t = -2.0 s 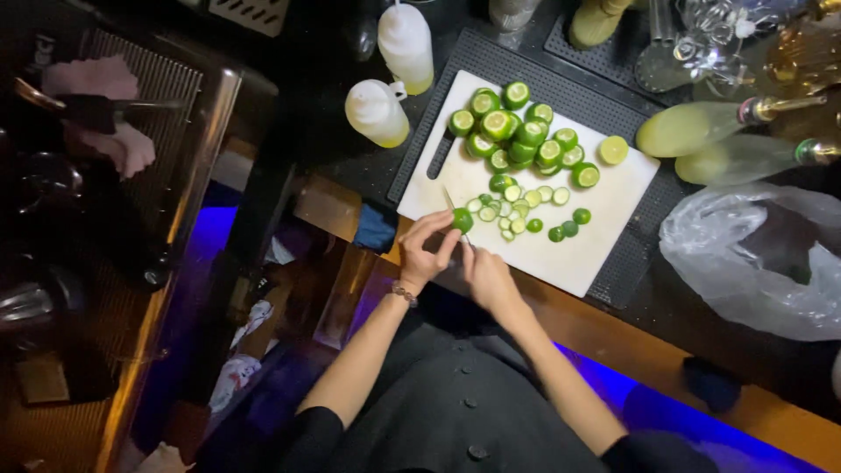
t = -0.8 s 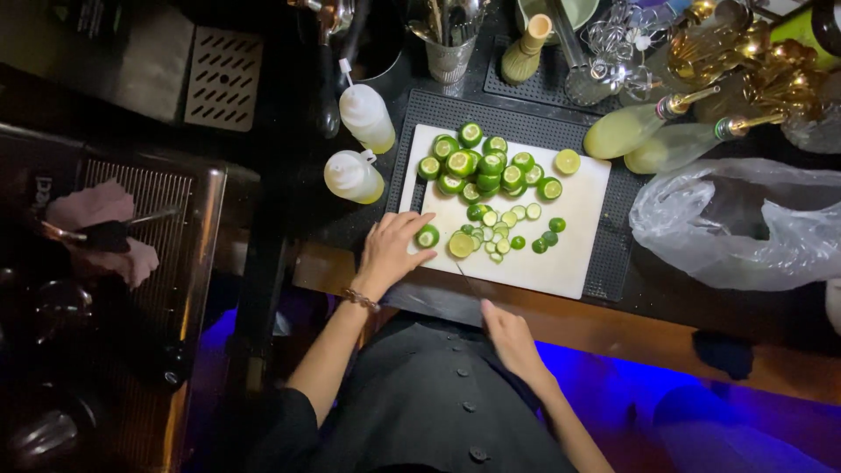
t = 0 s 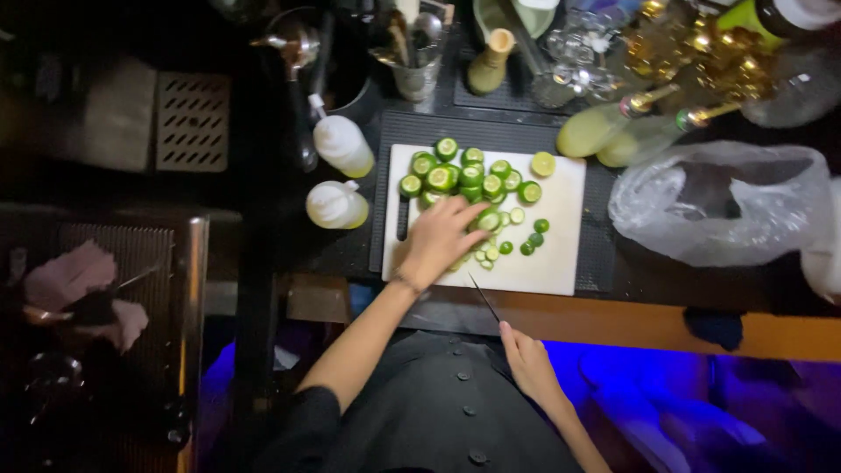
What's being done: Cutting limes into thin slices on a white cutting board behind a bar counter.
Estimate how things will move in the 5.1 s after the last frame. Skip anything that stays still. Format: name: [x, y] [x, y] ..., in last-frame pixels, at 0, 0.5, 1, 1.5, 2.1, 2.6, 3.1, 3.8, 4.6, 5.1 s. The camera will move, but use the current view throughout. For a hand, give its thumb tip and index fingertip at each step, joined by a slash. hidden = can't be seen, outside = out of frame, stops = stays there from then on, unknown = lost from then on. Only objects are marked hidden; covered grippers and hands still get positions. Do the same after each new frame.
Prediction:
kitchen knife: [490, 305] [499, 308] [460, 277] [458, 285] [480, 293] [544, 351] hidden hidden hidden [544, 302]
lime half: hidden hidden [432, 256] [424, 257] [426, 255] [528, 157] stops
green lime, trimmed to a half: hidden hidden hidden hidden hidden hidden hidden hidden [706, 218] [559, 241]
left hand: [487, 235]/[485, 205] [473, 232]/[460, 219] [443, 268]/[434, 244] [428, 272]/[419, 249] [428, 268]/[418, 246] [523, 172]/[523, 155] [578, 182]/[578, 163] [687, 220]/[681, 220] [712, 242]/[707, 220] [553, 219]/[569, 227]
right hand: [505, 327]/[504, 341] [515, 325]/[508, 335] [474, 287]/[476, 307] [472, 298]/[477, 318] [497, 311]/[501, 327] [555, 368]/[543, 387] [643, 393]/[627, 397] [647, 406]/[634, 414] [634, 395]/[618, 401] [554, 336]/[559, 339]

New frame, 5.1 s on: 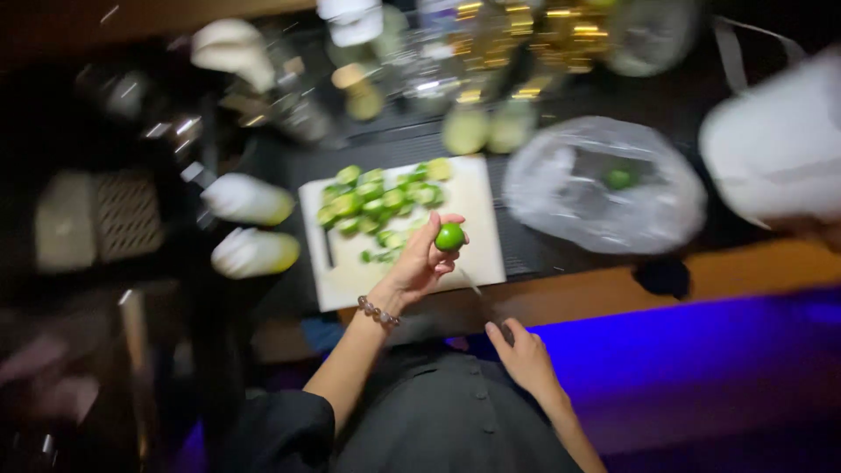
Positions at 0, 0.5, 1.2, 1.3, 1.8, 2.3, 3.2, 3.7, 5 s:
kitchen knife: [478, 296] [403, 289] [385, 294] [391, 297] [388, 299] [379, 295] [391, 296] [399, 301] [389, 304]
green lime, trimmed to a half: [449, 236] [323, 284] [347, 286] [347, 285] [345, 285] [348, 285] stops
left hand: [435, 218]/[458, 222] [303, 284]/[320, 269] [354, 295]/[349, 288] [354, 295]/[349, 288] [353, 294]/[347, 288] [354, 295]/[347, 288] [366, 300]/[347, 286] [356, 299]/[346, 286] [355, 296]/[343, 289]
right hand: [491, 326]/[503, 327] [410, 307]/[423, 309] [388, 306]/[406, 308] [400, 311]/[418, 313] [394, 313]/[414, 315] [390, 305]/[407, 305] [397, 312]/[408, 315] [405, 317]/[424, 319] [395, 319]/[412, 325]

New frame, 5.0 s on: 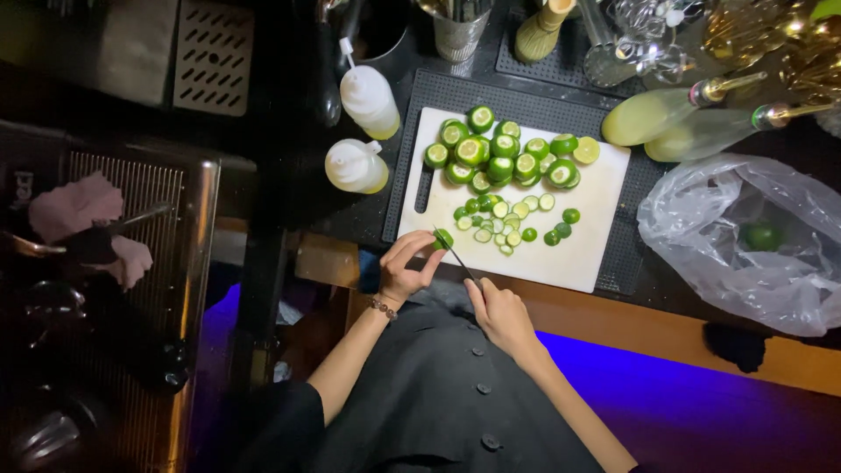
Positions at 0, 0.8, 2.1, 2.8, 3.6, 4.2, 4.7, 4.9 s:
kitchen knife: [465, 268] [459, 261] [450, 264] [517, 300] [538, 283] [483, 281] [548, 305] [554, 328]
green lime, trimmed to a half: [442, 239] [440, 237] [418, 233] [556, 162] hidden hidden hidden hidden
lime half: hidden hidden [456, 229] [456, 230] [457, 231] [445, 243] [510, 221] [536, 213]
left hand: [439, 249]/[432, 238] [438, 245]/[431, 235] [418, 248]/[414, 222] [561, 177]/[557, 149] [466, 243]/[455, 222] [443, 256]/[438, 232] [553, 228]/[556, 195] [582, 187]/[592, 175]
right hand: [469, 286]/[481, 297] [465, 275]/[468, 265] [457, 282]/[472, 295] [530, 321]/[532, 338] [543, 308]/[543, 303] [494, 299]/[506, 304] [552, 332]/[549, 338] [555, 352]/[546, 356]

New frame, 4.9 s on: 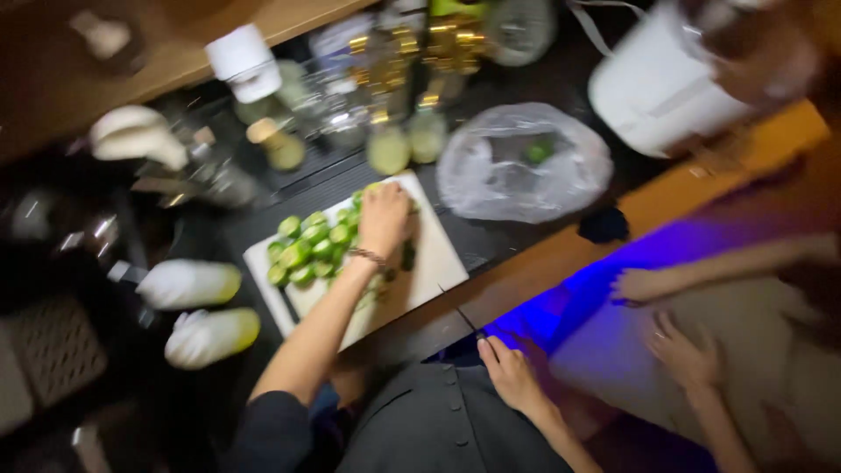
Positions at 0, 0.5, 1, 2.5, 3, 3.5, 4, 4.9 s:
kitchen knife: [472, 326] [536, 336] [520, 309] hidden hidden [474, 248] hidden hidden
lime half: [382, 260] [414, 211] stops
dark green lime: [537, 152] [542, 158] [470, 212] [440, 270] stops
left hand: [401, 216]/[401, 204] [535, 163]/[536, 154] [464, 213]/[466, 201] [446, 279]/[432, 262] stops
right hand: [484, 344]/[486, 351] [544, 371]/[541, 363] [534, 322]/[531, 329] [479, 299]/[482, 311] [476, 297]/[482, 306] [486, 266]/[482, 286] [485, 293]/[486, 296] [465, 333]/[479, 341]

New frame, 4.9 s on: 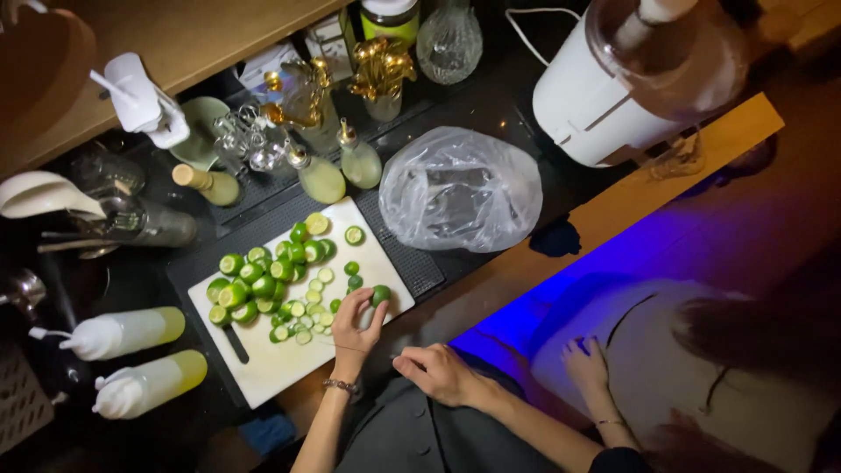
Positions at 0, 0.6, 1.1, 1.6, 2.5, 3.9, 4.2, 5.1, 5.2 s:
kitchen knife: hidden [391, 329] [380, 319] [381, 319] [379, 320] [387, 314] [387, 312] [406, 305] [406, 303]
right hand: [396, 364]/[415, 369] [411, 335]/[421, 349] [401, 334]/[408, 346] [401, 334]/[408, 347] [398, 337]/[408, 351] [407, 330]/[412, 341] [407, 327]/[412, 341] [420, 316]/[429, 328] [420, 317]/[430, 328]

